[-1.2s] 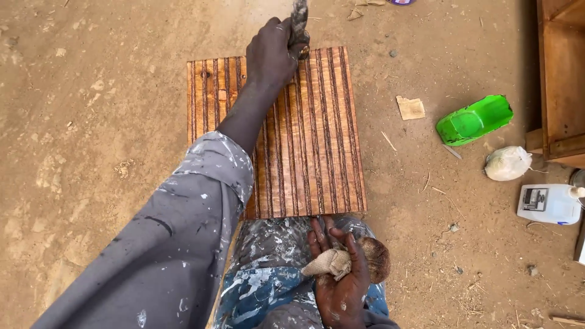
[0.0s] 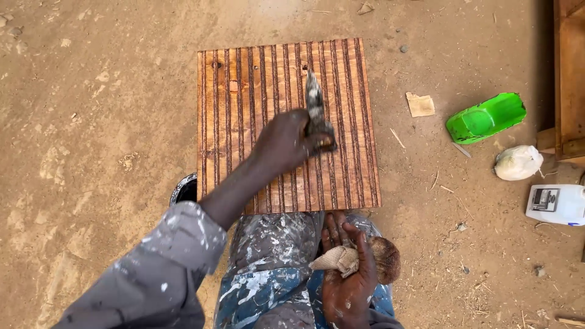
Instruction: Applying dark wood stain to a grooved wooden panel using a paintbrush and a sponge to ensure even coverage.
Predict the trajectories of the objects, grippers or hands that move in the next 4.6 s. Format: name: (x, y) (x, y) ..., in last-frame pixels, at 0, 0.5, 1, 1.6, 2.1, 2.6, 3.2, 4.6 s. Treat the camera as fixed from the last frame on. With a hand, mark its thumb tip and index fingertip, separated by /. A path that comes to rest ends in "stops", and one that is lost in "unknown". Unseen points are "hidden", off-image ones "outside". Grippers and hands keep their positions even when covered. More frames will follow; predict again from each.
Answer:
paint-spattered paintbrush: (316, 114) (302, 48) (320, 8) (345, 39) (258, 164) (201, 186) (103, 241) (395, 191)
cloth-wrapped staining sponge: (380, 260) (385, 252) (382, 254) (418, 253) (405, 270) (214, 268) (206, 270) (448, 234)
left hand: (326, 136)/(324, 134) (308, 63)/(306, 49) (324, 21)/(316, 8) (350, 60)/(345, 55) (291, 177)/(291, 161) (200, 192)/(203, 195) (116, 236)/(119, 232) (391, 199)/(400, 178)
right hand: (365, 237)/(345, 227) (369, 233)/(351, 224) (361, 232)/(351, 223) (390, 228)/(385, 218) (375, 243)/(370, 233) (227, 263)/(223, 253) (195, 282)/(186, 256) (417, 209)/(419, 196)

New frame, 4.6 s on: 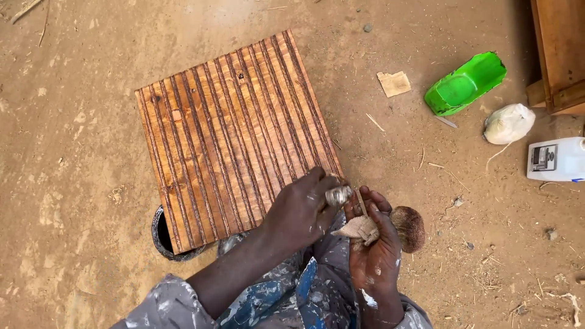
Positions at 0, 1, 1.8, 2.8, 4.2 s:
paint-spattered paintbrush: (337, 196) (266, 21) (328, 211) (297, 149) (205, 62)
cloth-wrapped staining sponge: (404, 229) (407, 236) (407, 238) (405, 247) (377, 257)
left hand: (334, 204)/(341, 180) (277, 47)/(282, 40) (327, 226)/(331, 192) (309, 164)/(303, 166) (210, 82)/(203, 71)
right hand: (369, 208)/(371, 193) (373, 214)/(374, 202) (385, 216)/(379, 205) (382, 218)/(375, 211) (350, 227)/(348, 212)

